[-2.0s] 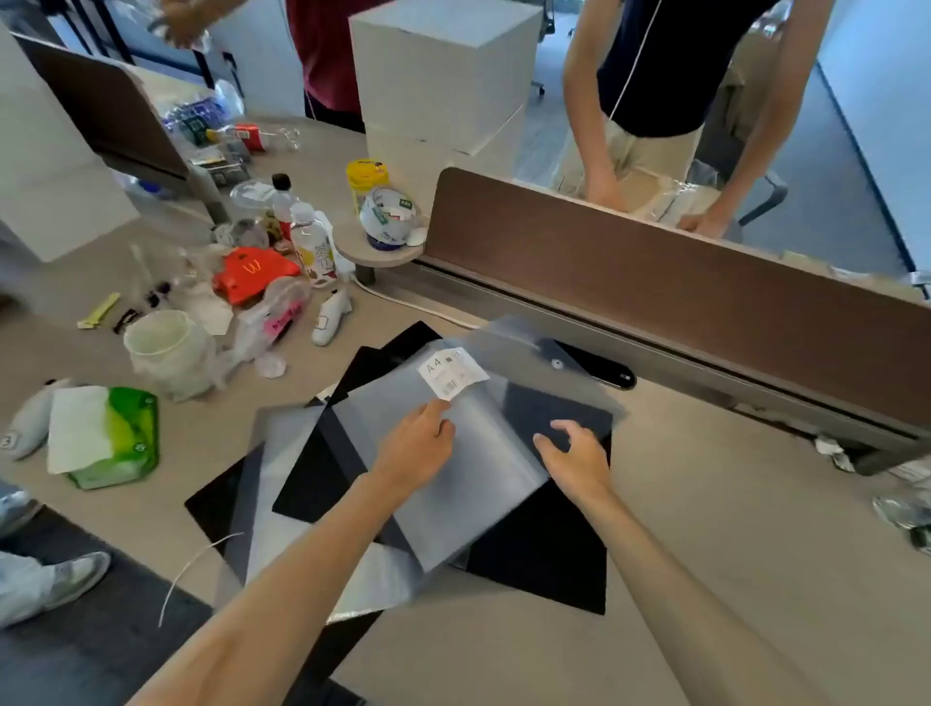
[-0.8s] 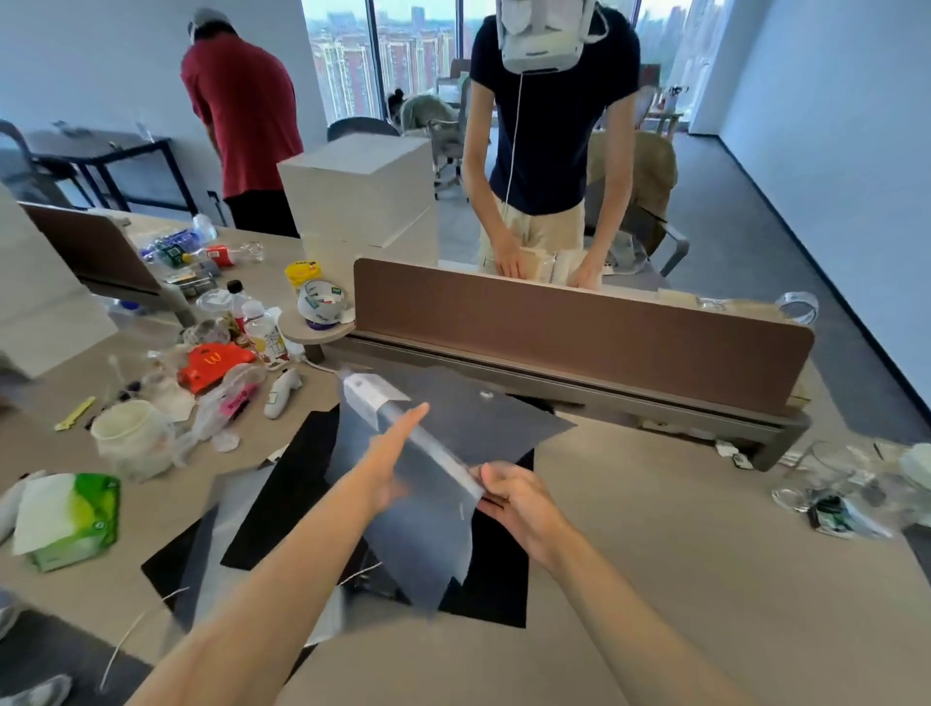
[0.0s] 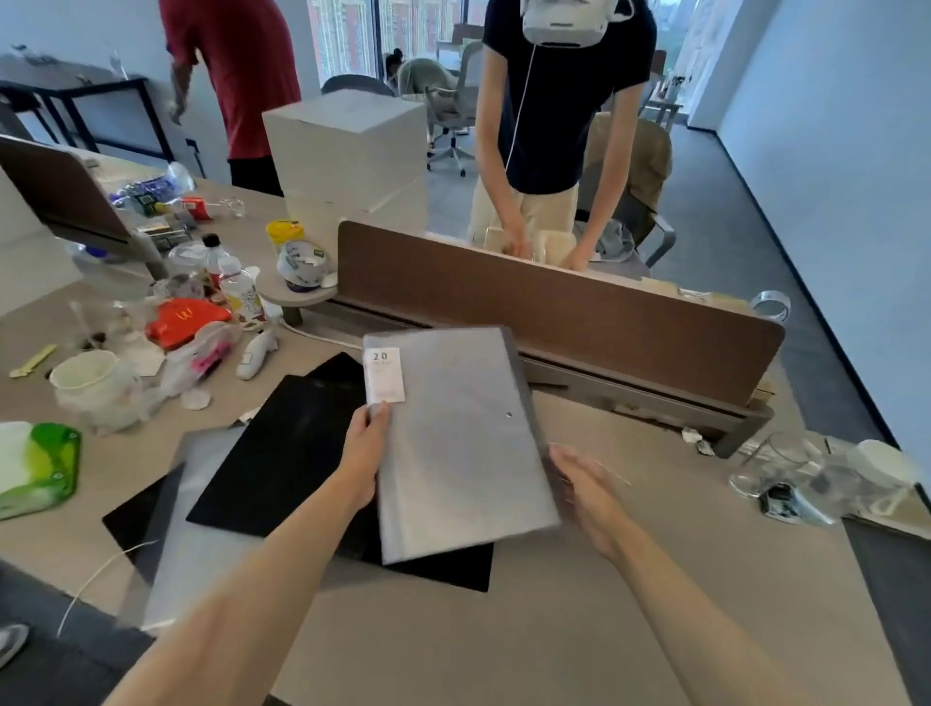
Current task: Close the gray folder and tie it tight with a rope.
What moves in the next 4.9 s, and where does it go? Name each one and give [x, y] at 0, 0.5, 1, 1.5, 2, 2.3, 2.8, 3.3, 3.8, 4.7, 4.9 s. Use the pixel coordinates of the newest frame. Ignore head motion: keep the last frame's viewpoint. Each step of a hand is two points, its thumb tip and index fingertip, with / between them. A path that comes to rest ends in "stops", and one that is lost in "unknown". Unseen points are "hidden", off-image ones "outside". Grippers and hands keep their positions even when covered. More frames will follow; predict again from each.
gray translucent folder with string tie: [455, 441] [450, 532] [465, 530] [482, 553] [489, 548] [477, 544] stops
left hand: [386, 403]/[389, 408] [424, 514]/[429, 478] [465, 581]/[494, 550] [501, 632]/[506, 578] [502, 616]/[501, 590] [498, 603]/[514, 574] [505, 585]/[515, 557] [502, 580]/[514, 554] [503, 584]/[511, 556] [468, 606]/[498, 575] [472, 595]/[500, 567]
right hand: [546, 451]/[536, 452] [535, 552]/[534, 538] [574, 624]/[563, 595] [619, 604]/[613, 606] [550, 551]/[555, 565] [517, 533]/[519, 541] [502, 530]/[505, 535] [510, 525]/[513, 528] [545, 544]/[550, 546] [532, 585]/[530, 581] [525, 566]/[523, 559]

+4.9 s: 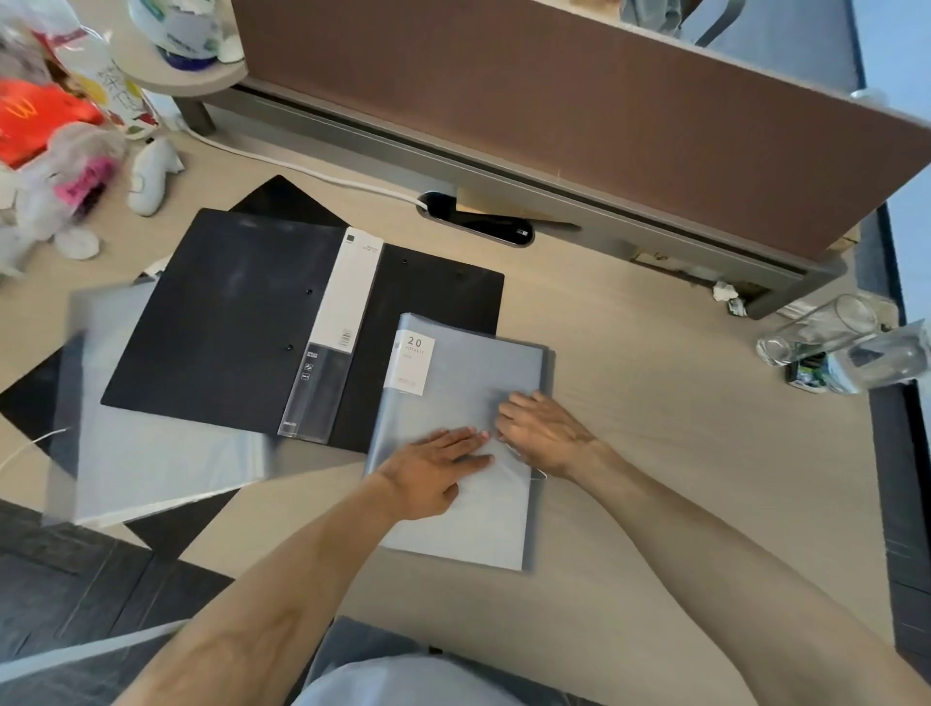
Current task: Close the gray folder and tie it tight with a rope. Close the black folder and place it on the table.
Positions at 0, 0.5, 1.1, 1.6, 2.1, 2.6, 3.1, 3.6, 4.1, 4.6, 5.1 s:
gray translucent folder with string tie: [463, 429] [460, 428] [460, 431] [463, 439] [468, 441] [558, 459] [663, 510] [667, 485] stops
left hand: [457, 479]/[489, 449] [461, 477]/[494, 445] [460, 479]/[495, 446] [452, 469]/[474, 447] [411, 445]/[393, 411] [516, 435]/[516, 416] [607, 484]/[630, 479] [551, 474]/[556, 454] [362, 460]/[363, 431] [307, 402]/[309, 350] [296, 413]/[308, 351]
right hand: [517, 447]/[516, 442] [532, 441]/[536, 441] [534, 457]/[533, 457] [558, 455]/[539, 443] [558, 486]/[549, 447] [619, 485]/[620, 478] [728, 532]/[715, 524] [635, 476]/[622, 460] [465, 431]/[458, 434] [457, 379]/[468, 382] [453, 363]/[461, 374]

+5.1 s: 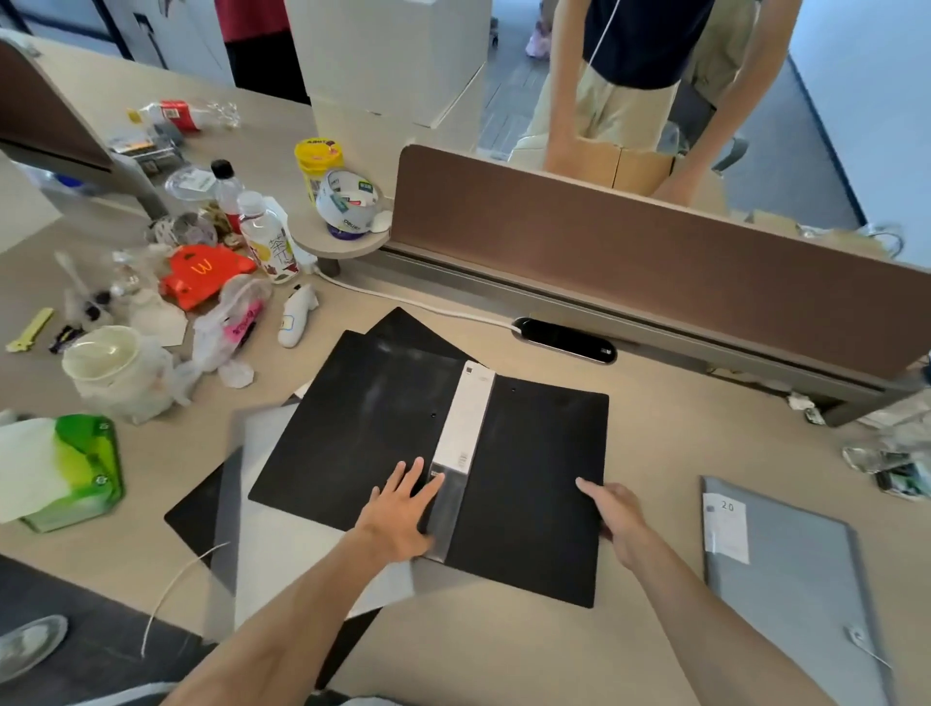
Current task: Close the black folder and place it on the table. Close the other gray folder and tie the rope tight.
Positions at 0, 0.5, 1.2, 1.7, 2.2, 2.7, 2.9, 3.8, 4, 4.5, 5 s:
gray translucent folder with string tie: [793, 597] [793, 597] [793, 597] [793, 597] [793, 597] [808, 623] [789, 607] [549, 534] [584, 541] [800, 632] [818, 596]
black folder with white spine label: [454, 460] [533, 440] [582, 470] [547, 538] [551, 532] [564, 544] [564, 544] [630, 496] [673, 525] [900, 611] [718, 575]
left hand: [435, 532]/[441, 470] [471, 436]/[424, 390] [515, 469]/[499, 429] [494, 523]/[493, 490] [632, 599]/[641, 580] [768, 628]/[759, 611] [746, 610]/[739, 606] [515, 529]/[491, 503] [564, 536]/[546, 510] [765, 615]/[726, 555] [706, 594]/[718, 579]
right hand: [577, 481]/[580, 490] [620, 466]/[621, 432] [665, 490]/[666, 467] [624, 560]/[637, 535] [708, 631]/[702, 606] [801, 692]/[776, 654] [794, 662]/[782, 627] [605, 545]/[628, 527] [643, 549]/[650, 547] [880, 649]/[872, 651] [840, 621]/[827, 597]

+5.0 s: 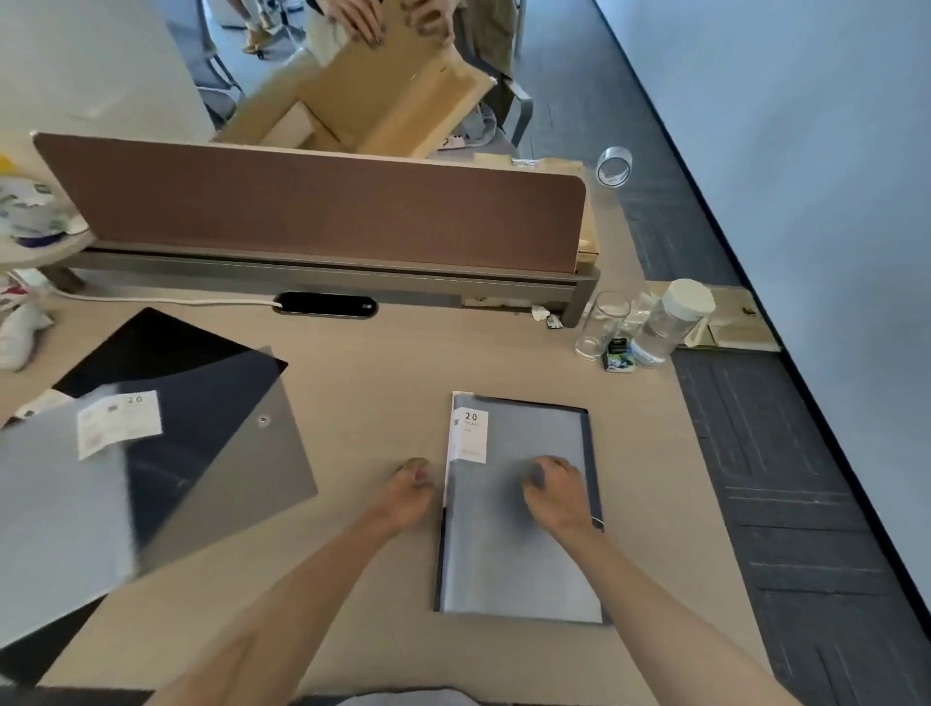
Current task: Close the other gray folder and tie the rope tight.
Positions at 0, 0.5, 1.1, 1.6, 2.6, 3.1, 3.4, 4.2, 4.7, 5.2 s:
gray translucent folder with string tie: [124, 488] [124, 488] [159, 493] [168, 488] [143, 484] [168, 309] [205, 334] [236, 489] [236, 493] [244, 498]
left hand: [420, 491]/[435, 476] [217, 510]/[233, 491] [94, 524]/[102, 474] [136, 542]/[135, 470] [122, 568]/[119, 476] outside [44, 371]/[62, 355] [132, 502]/[132, 460] [206, 586]/[257, 526] [237, 539]/[276, 494]
right hand: [527, 480]/[529, 466] [317, 475]/[313, 469] [243, 460]/[281, 459] [273, 466]/[299, 459] [256, 459]/[249, 450] [215, 337]/[198, 321] [241, 351]/[264, 313] [335, 471]/[321, 478] [303, 468]/[298, 471] [357, 450]/[352, 451]

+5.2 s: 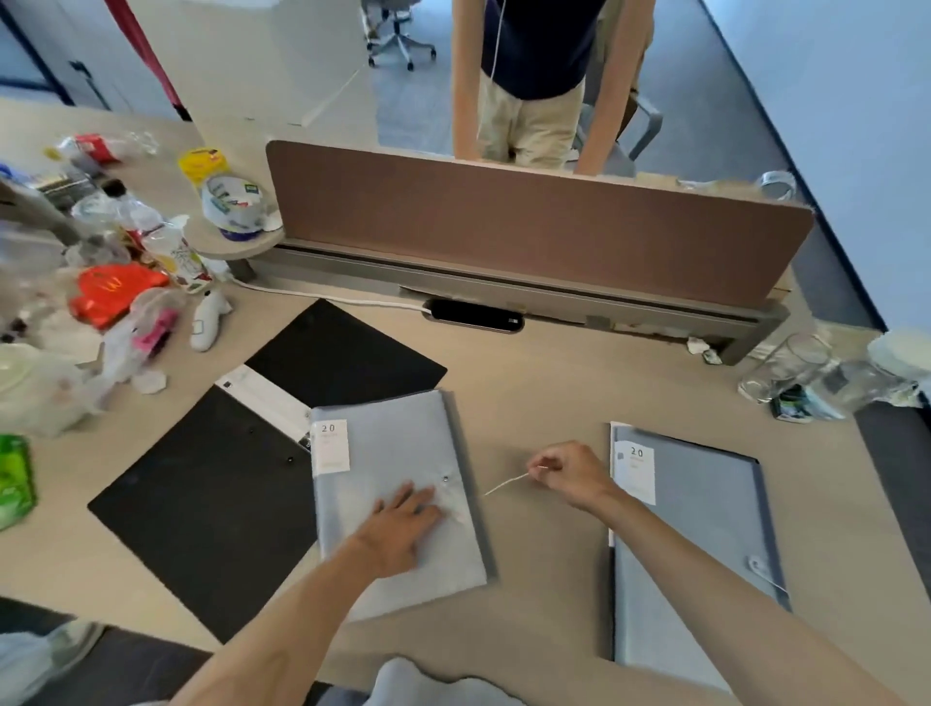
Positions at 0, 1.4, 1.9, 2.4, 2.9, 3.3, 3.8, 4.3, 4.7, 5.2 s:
left hand: [408, 545]/[440, 503] [404, 537]/[436, 501] [399, 559]/[426, 521] [405, 536]/[435, 500] [403, 543]/[420, 500] [392, 535]/[422, 495] [368, 536]/[400, 493] [370, 533]/[400, 492] [376, 533]/[403, 494] [379, 537]/[404, 495]
right hand: [534, 473]/[527, 473] [423, 489]/[421, 479] [421, 494]/[419, 487] [465, 482]/[464, 483] [466, 513]/[456, 517] [470, 524]/[459, 525] [446, 538]/[421, 517] [447, 487]/[440, 482] [469, 539]/[453, 525] [463, 527]/[458, 513]

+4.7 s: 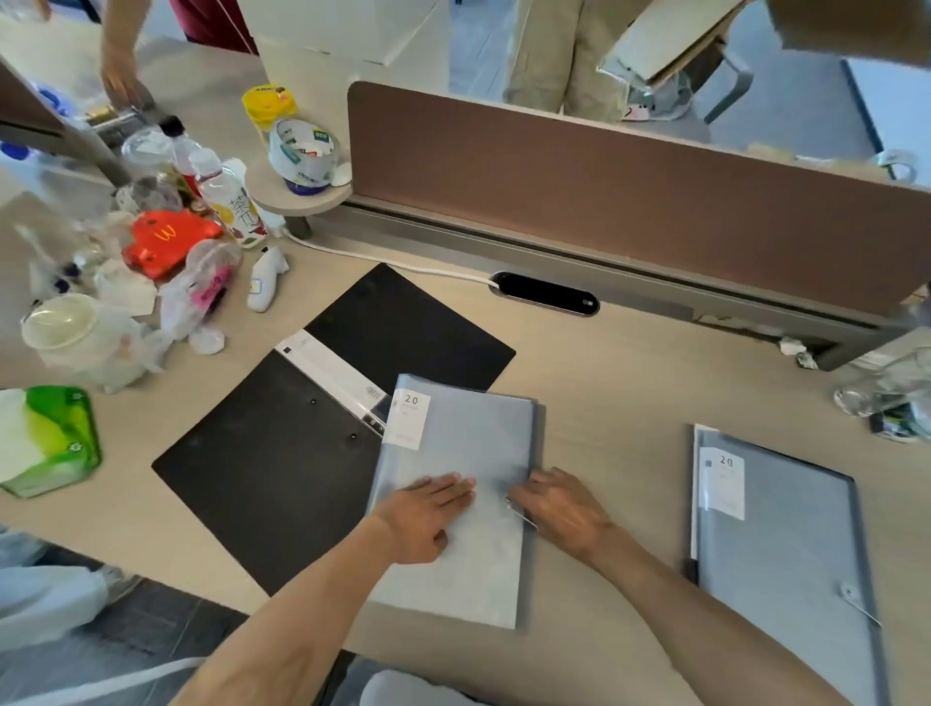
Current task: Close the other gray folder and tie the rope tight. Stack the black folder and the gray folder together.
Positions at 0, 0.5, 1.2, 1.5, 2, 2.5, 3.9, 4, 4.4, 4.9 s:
gray translucent folder with string tie: [457, 495] [461, 499] [454, 496] [455, 500] [459, 507] [525, 497] [825, 604] [823, 595] [848, 601] [850, 592]
left hand: [449, 525]/[473, 484] [450, 528]/[474, 485] [451, 534]/[475, 488] [454, 512]/[466, 471] [425, 462]/[415, 438] [496, 446]/[492, 423] [750, 562]/[743, 530] [749, 557]/[734, 521] [748, 554]/[741, 516] [605, 555]/[597, 522]
right hand: [542, 538]/[528, 523] [537, 525]/[534, 512] [525, 514]/[527, 507] [519, 525]/[534, 512] [523, 519]/[524, 517] [609, 514]/[616, 513] [864, 598]/[864, 602] [857, 583]/[859, 581] [891, 599]/[890, 591] [700, 541]/[681, 527]

